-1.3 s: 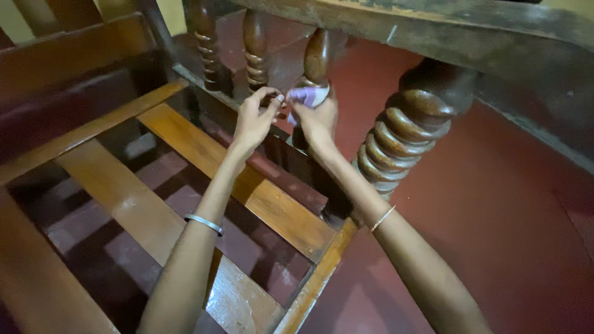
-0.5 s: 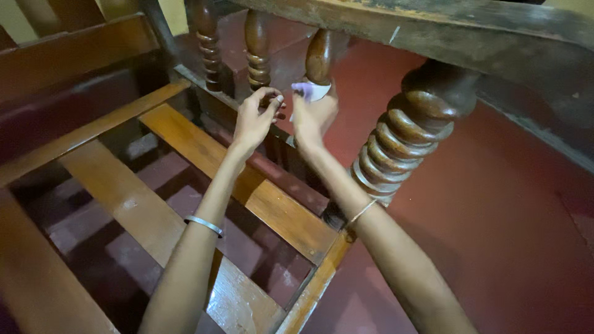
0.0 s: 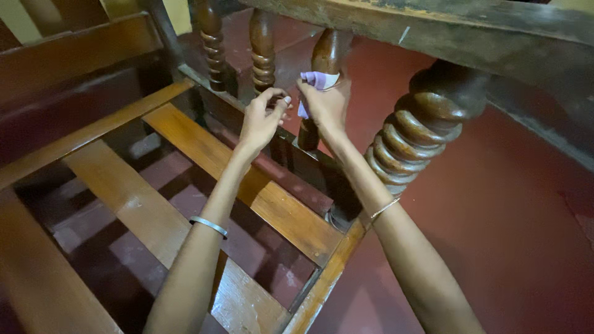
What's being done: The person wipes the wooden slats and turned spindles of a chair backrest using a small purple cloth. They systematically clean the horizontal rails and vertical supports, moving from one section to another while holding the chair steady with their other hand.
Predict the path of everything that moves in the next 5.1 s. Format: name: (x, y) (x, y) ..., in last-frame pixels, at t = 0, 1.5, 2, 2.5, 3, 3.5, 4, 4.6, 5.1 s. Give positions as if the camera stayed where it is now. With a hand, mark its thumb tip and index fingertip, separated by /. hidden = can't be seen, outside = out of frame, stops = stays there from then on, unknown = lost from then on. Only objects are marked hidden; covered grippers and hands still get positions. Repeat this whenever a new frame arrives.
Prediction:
small purple cloth: (316, 83) (319, 67) (319, 82) (315, 85) (308, 93) (309, 98) (309, 109) (309, 121) (310, 117)
left hand: (287, 98)/(287, 96) (291, 102)/(291, 101) (290, 103)/(290, 102) (280, 88)/(286, 87) (447, 110)/(464, 161) (482, 131)/(494, 167) (323, 84)/(338, 87) (267, 81)/(299, 81) (256, 80)/(291, 79)
right hand: (300, 80)/(309, 79) (309, 38)/(303, 47) (304, 73)/(319, 69) (301, 79)/(301, 86) (294, 87)/(300, 87) (293, 91)/(304, 88) (293, 97)/(303, 92) (295, 124)/(300, 124) (293, 115)/(299, 112)

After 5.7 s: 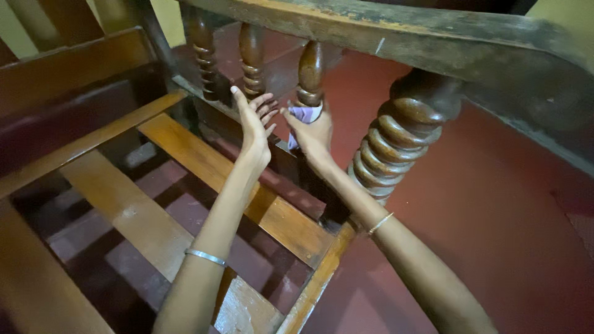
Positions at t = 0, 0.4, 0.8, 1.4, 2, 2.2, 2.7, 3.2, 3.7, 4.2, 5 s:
small purple cloth: (303, 116) (299, 140) (300, 142) (299, 125) (300, 120) (299, 122) (305, 115) (301, 123) (305, 122) (298, 120) (293, 117)
left hand: (233, 91)/(270, 94) (232, 95)/(269, 98) (233, 99)/(271, 103) (252, 95)/(275, 101) (259, 96)/(280, 104) (259, 96)/(279, 104) (266, 96)/(284, 103) (280, 113)/(279, 99) (273, 103)/(279, 101) (271, 102)/(277, 104) (266, 99)/(276, 102)
right hand: (286, 115)/(295, 115) (285, 149)/(291, 144) (281, 154)/(289, 145) (279, 124)/(289, 123) (282, 110)/(293, 118) (282, 108)/(305, 108) (286, 105)/(293, 119) (286, 128)/(290, 118) (285, 107)/(308, 104) (280, 114)/(286, 109) (279, 111)/(320, 96)

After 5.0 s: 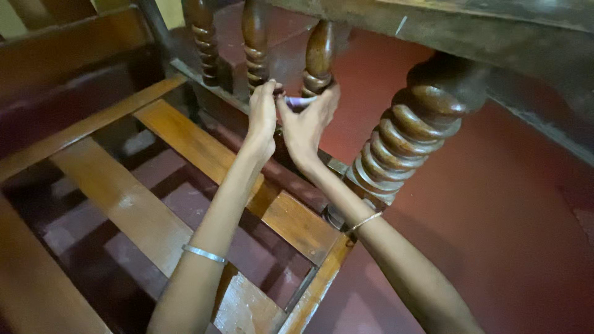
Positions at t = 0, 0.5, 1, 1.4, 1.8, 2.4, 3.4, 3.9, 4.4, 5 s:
small purple cloth: (299, 102) (308, 107) (303, 122) (310, 101) (309, 89) (309, 83) (310, 77) (311, 71) (319, 50) (308, 103)
left hand: (270, 81)/(281, 85) (277, 81)/(289, 87) (311, 97)/(297, 68) (312, 105)/(297, 60) (301, 79)/(299, 67) (264, 54)/(258, 50) (290, 70)/(289, 59) (277, 70)/(280, 69) (277, 69)/(280, 70) (270, 66)/(274, 67)
right hand: (284, 94)/(329, 79) (286, 76)/(293, 83) (312, 45)/(320, 55) (367, 42)/(330, 37) (322, 81)/(344, 60) (297, 70)/(349, 40) (293, 58)/(314, 52) (290, 56)/(319, 48) (302, 36)/(313, 50) (291, 94)/(301, 96)

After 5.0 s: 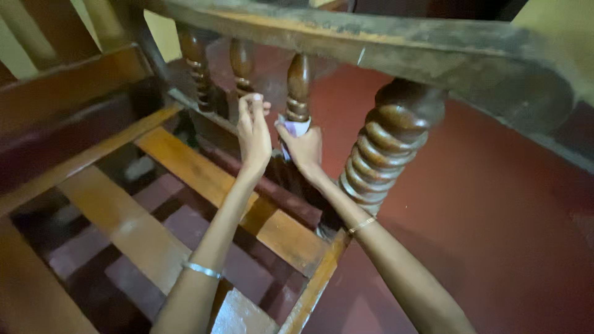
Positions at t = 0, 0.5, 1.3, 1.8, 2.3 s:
small purple cloth: (293, 129) (294, 140) (296, 159) (413, 174) (470, 178)
left hand: (256, 99)/(261, 99) (272, 110)/(280, 111) (282, 123)/(275, 132) (399, 142)/(395, 134) (357, 89)/(354, 103)
right hand: (277, 122)/(287, 123) (274, 79)/(286, 84) (313, 175)/(306, 160) (424, 167)/(434, 140) (490, 171)/(479, 161)

